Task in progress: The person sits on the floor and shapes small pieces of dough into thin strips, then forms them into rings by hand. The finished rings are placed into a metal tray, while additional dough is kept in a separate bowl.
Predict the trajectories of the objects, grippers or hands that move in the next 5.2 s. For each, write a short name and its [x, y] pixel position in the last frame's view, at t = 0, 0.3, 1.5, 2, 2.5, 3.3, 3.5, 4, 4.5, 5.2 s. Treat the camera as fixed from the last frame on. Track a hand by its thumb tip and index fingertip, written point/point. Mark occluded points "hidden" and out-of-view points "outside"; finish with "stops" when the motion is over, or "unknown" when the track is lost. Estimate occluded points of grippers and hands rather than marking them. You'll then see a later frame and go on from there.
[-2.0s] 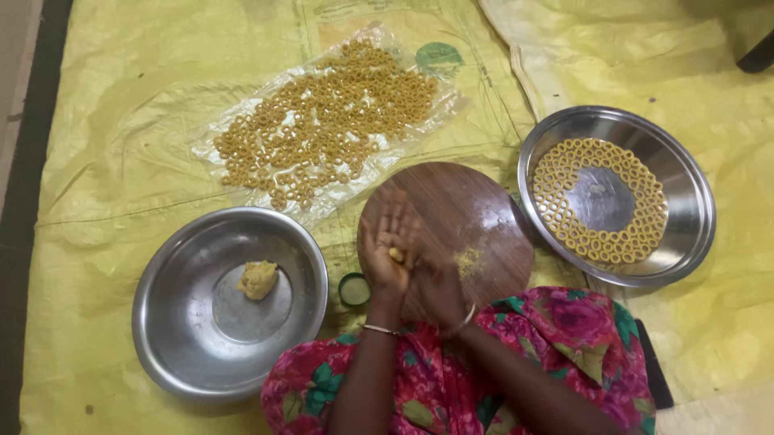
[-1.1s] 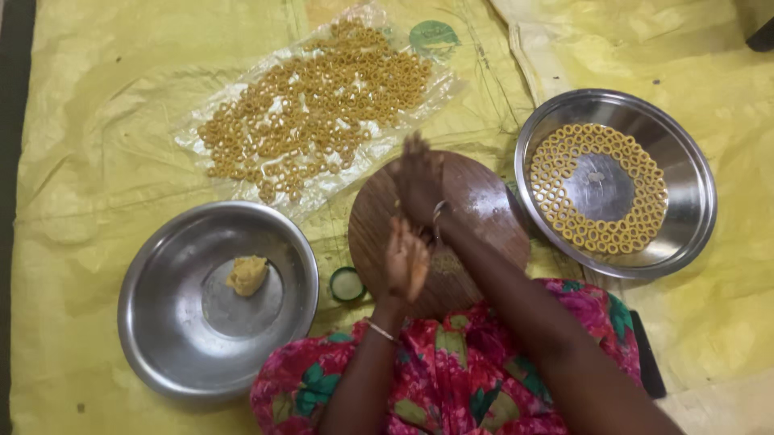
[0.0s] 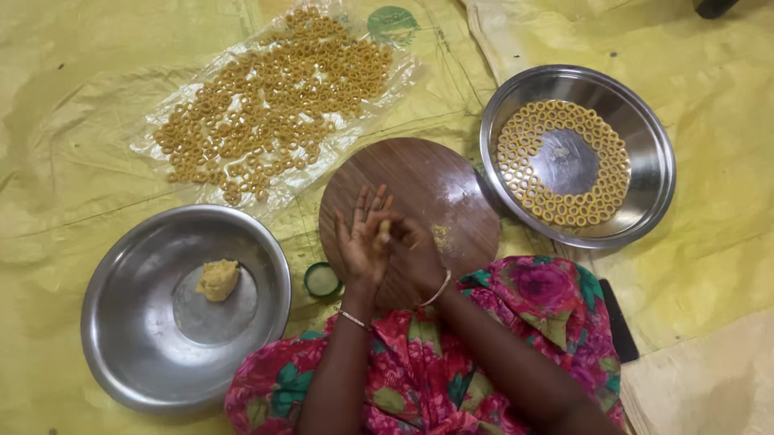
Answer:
small piece of yellow dough: [383, 231] [390, 242] [424, 216] [432, 223] [433, 211] [426, 209] [433, 209] [430, 215] [451, 213] hidden
left hand: [337, 214]/[369, 192] [354, 212]/[387, 192] [356, 207]/[380, 187] [362, 207]/[388, 199] [364, 208]/[391, 202] [366, 205]/[393, 202] [365, 206]/[392, 201] [365, 205]/[392, 202] [361, 209]/[390, 203] [339, 227]/[348, 228]
right hand: [381, 236]/[377, 219] [389, 248]/[385, 233] [428, 225]/[422, 200] [435, 221]/[430, 211] [433, 225]/[429, 202] [437, 219]/[431, 205] [439, 214]/[434, 197] [438, 217]/[431, 201] [449, 208]/[439, 213] [404, 203]/[412, 171]

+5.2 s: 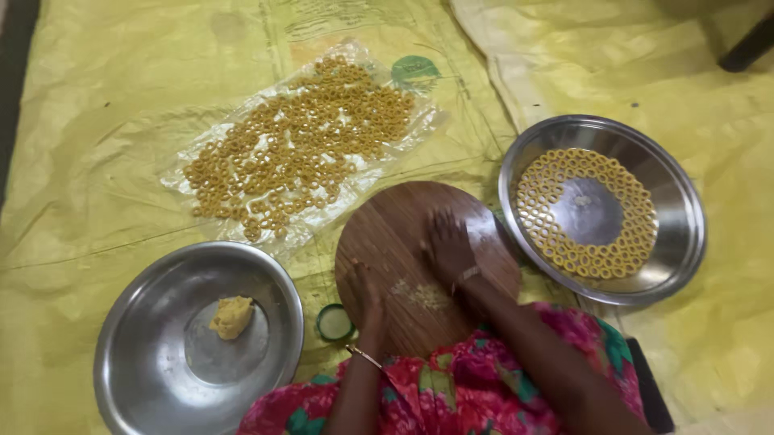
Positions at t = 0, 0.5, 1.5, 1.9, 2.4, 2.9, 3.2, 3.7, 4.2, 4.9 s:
left hand: [354, 262]/[362, 262] [356, 265]/[364, 264] [352, 258]/[356, 259] [350, 262]/[364, 261] [351, 259]/[358, 260] [354, 259]/[364, 258] [361, 261]/[374, 272] [357, 254]/[364, 256] [359, 253]/[373, 255] [364, 255]/[380, 263]
right hand: [421, 242]/[430, 210] [431, 281]/[439, 249] [422, 309]/[418, 275] [449, 266]/[438, 255] [400, 207]/[410, 176] [419, 320]/[425, 280] [397, 228]/[403, 195] [399, 300]/[400, 266] [460, 267]/[451, 256] [416, 259]/[434, 219]

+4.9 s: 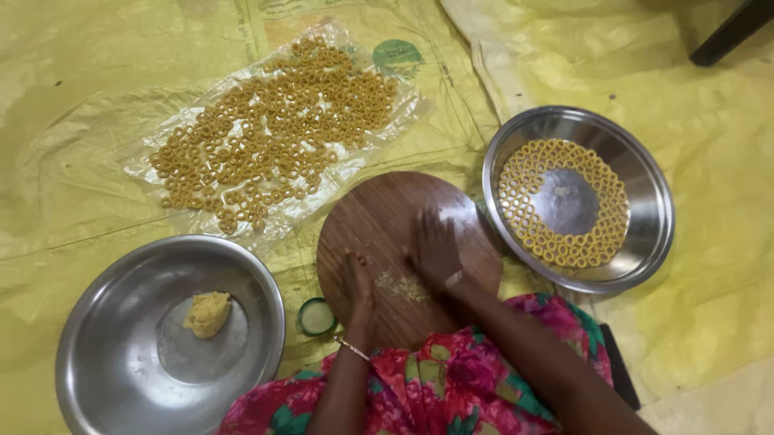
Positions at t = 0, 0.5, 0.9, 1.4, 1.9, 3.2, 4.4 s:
small piece of yellow dough: hidden hidden hidden [412, 264] hidden hidden [397, 275]
left hand: [347, 253]/[363, 259] [344, 254]/[360, 256] [344, 253]/[359, 254] [343, 250]/[360, 249] [346, 250]/[365, 255] [341, 250]/[358, 255] [363, 252]/[374, 254]
right hand: [402, 255]/[418, 214] [390, 246]/[391, 211] [384, 258]/[396, 223] [425, 264]/[421, 255] [407, 234]/[417, 200] [383, 291]/[395, 251] [411, 279]/[406, 270]

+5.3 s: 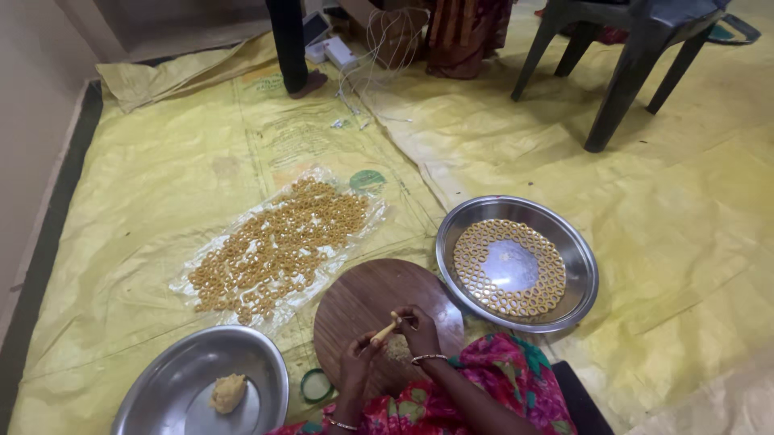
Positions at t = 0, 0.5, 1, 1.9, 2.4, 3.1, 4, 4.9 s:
small piece of yellow dough: [385, 331] [378, 334] [369, 331] [370, 310] [408, 303] [424, 324] [397, 316] hidden
left hand: [376, 337]/[375, 330] [382, 335]/[375, 331] [379, 327]/[371, 324] [362, 330]/[362, 310] [370, 334]/[372, 322] [356, 351]/[352, 336] [359, 354]/[357, 339] [370, 371]/[358, 352]
right hand: [395, 317]/[395, 311] [392, 340]/[385, 328] [399, 335]/[393, 320] [374, 324]/[378, 304] [407, 308]/[404, 297] [424, 316]/[418, 314] [400, 314]/[399, 309] [374, 324]/[371, 300]

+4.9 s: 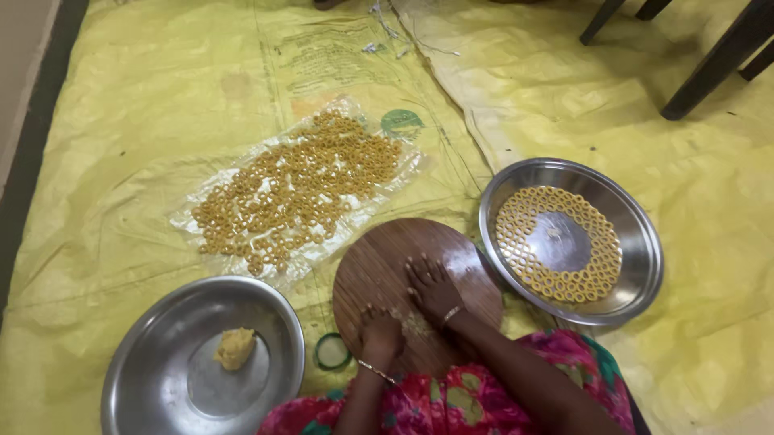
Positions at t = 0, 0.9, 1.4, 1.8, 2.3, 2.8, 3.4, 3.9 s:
small piece of yellow dough: hidden [440, 297] [430, 298] [422, 299] [437, 291] [431, 299] [452, 284] [457, 276]
left hand: [401, 339]/[388, 316] [402, 338]/[389, 319] [407, 341]/[384, 312] [402, 332]/[381, 308] [424, 293]/[425, 290] [428, 294]/[424, 291] [421, 285]/[419, 283] [417, 283]/[417, 283]
right hand: [411, 290]/[409, 264] [445, 325]/[435, 298] [396, 254]/[398, 226] [425, 322]/[417, 300] [448, 286]/[448, 279] [427, 304]/[424, 295] [448, 287]/[443, 290] [470, 266]/[456, 266]

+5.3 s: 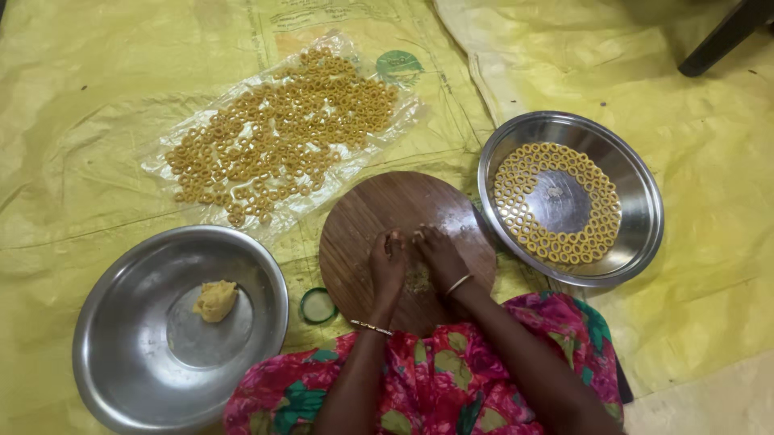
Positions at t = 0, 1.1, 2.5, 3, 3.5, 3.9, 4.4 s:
small piece of yellow dough: [418, 234] [423, 239] hidden hidden hidden hidden [429, 258]
right hand: [429, 246]/[422, 234] [426, 273]/[421, 243] [440, 242]/[436, 232] [414, 194]/[425, 165] [431, 288]/[433, 255] [404, 202]/[421, 172] [423, 292]/[423, 257]

